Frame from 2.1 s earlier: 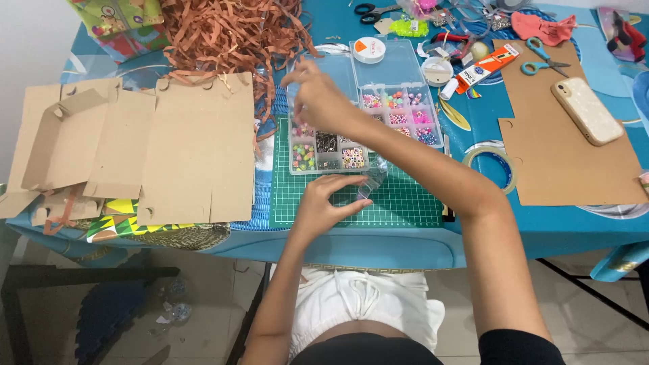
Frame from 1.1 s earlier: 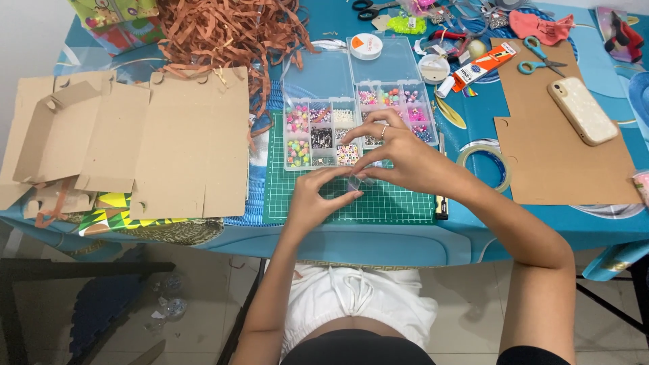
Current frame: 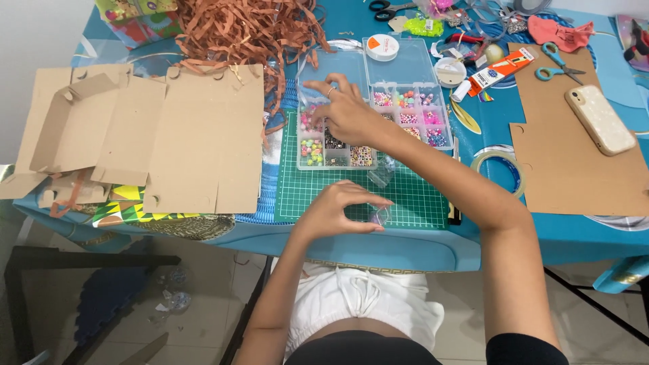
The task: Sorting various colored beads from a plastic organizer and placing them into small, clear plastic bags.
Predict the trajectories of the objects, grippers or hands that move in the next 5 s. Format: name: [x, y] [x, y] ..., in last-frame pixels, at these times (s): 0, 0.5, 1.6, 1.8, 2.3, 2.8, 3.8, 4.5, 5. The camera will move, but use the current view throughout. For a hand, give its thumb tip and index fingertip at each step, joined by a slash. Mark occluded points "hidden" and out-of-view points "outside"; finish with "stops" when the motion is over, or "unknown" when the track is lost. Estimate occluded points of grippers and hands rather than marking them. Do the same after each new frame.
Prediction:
right hand: [333, 116]/[315, 128] [329, 112]/[312, 128] [360, 78]/[352, 79] [427, 76]/[409, 86] [408, 96]/[405, 95] [413, 102]/[399, 93] [412, 105]/[411, 87] [418, 93]/[414, 83] [418, 93]/[411, 83]

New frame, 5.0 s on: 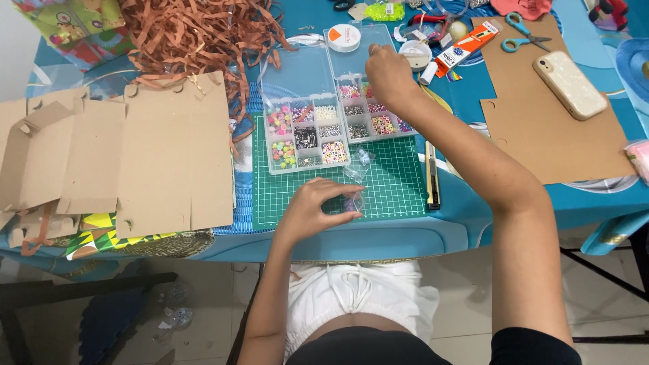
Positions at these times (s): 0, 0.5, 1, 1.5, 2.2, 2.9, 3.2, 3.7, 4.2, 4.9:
small clear bag with purple beads: [353, 203] [335, 185] [336, 188] [330, 191] [334, 190] [361, 177] [373, 186] [366, 190] stops
left hand: [358, 217]/[362, 189] [343, 196]/[341, 167] [348, 199]/[341, 171] [335, 186]/[343, 174] [336, 181]/[339, 182] [284, 180]/[299, 172] [239, 172]/[241, 160] [234, 106]/[229, 104] [228, 84]/[224, 70] [228, 59]/[212, 46]
right hand: [384, 80]/[376, 70] [362, 110]/[356, 111] [343, 183]/[336, 183] [338, 179]/[335, 182] [348, 185]/[335, 170] [376, 169]/[377, 176] [382, 169]/[389, 171] [369, 175]/[368, 167] [372, 182]/[370, 175] [373, 173]/[372, 168]

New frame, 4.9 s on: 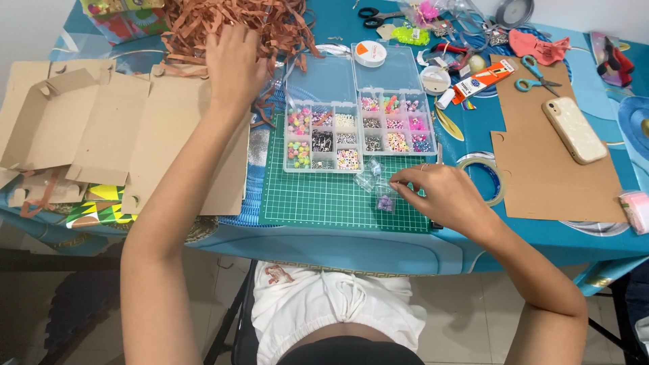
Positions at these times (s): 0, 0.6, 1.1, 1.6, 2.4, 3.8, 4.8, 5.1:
small clear bag with green beads: hidden hidden [319, 248] [321, 252] [334, 264] [341, 265] [338, 254] [341, 252]
left hand: [266, 57]/[254, 42] [189, 28]/[187, 23] [307, 232]/[306, 231] [307, 244]/[305, 245] [335, 263]/[341, 267] [342, 262]/[337, 275] [345, 266]/[347, 242] [342, 260]/[347, 242]
right hand: [395, 186]/[394, 181] [403, 182]/[400, 178] [337, 272]/[332, 238] [337, 260]/[332, 267] [332, 254]/[338, 270] [343, 260]/[356, 274] [342, 258]/[358, 266] [348, 254]/[362, 265]

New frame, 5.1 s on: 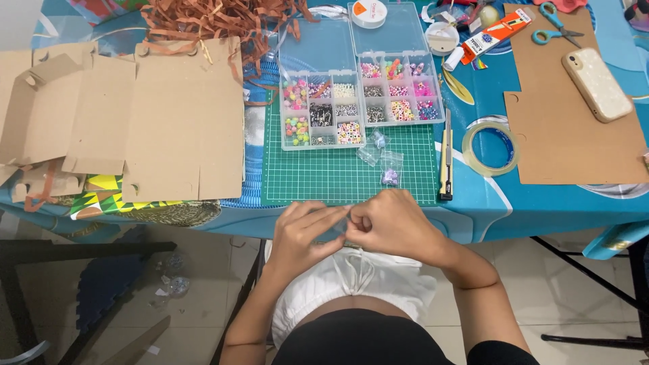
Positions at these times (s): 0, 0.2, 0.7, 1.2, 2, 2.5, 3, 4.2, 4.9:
small clear bag with green beads: [344, 223] [341, 219] [338, 217] [353, 175] [349, 165] stops
left hand: [345, 231]/[349, 213] [344, 226]/[346, 206] [342, 226]/[342, 204] [361, 184]/[359, 165] [358, 178]/[354, 153] [355, 175]/[349, 150] [358, 176]/[354, 153] [357, 174]/[354, 152] [356, 174]/[348, 150]
right hand: [351, 224]/[366, 235] [352, 219]/[366, 230] [337, 236]/[345, 229] [411, 57]/[409, 55] [388, 52]/[393, 54] [352, 164]/[344, 158] [411, 57]/[413, 51] [381, 69]/[386, 72] [351, 160]/[344, 145]

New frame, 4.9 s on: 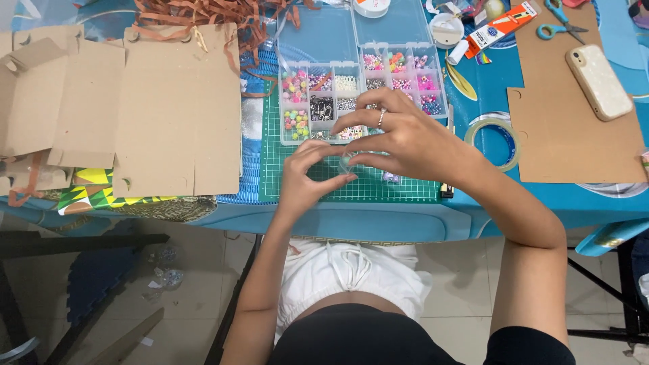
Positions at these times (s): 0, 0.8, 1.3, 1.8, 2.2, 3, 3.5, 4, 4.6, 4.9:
right hand: [351, 163]/[344, 148] [400, 53]/[396, 56] unknown

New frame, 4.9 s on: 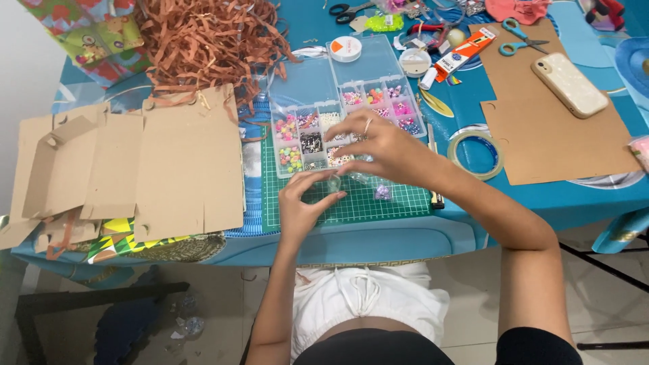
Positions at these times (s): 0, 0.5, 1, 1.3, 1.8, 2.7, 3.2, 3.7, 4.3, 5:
small clear bag with green beads: [335, 185] [334, 186] [329, 187] [328, 184] [332, 186] [329, 190] [335, 192] [328, 190] [342, 199] [372, 153]
left hand: [343, 194]/[333, 169] [342, 193]/[336, 177] [336, 190]/[335, 172] [335, 188]/[336, 171] [342, 194]/[339, 176] [337, 189]/[335, 173] [336, 191]/[340, 190] [329, 183]/[336, 182] [338, 194]/[346, 194] [326, 186]/[335, 203]
right hand: [338, 169]/[339, 158] [387, 85]/[385, 82] [385, 83]/[388, 92] [381, 85]/[383, 96] [375, 88]/[377, 90] [337, 184]/[334, 184] [333, 182]/[329, 171] [332, 180]/[331, 176] [344, 193]/[350, 196] [360, 127]/[361, 124]

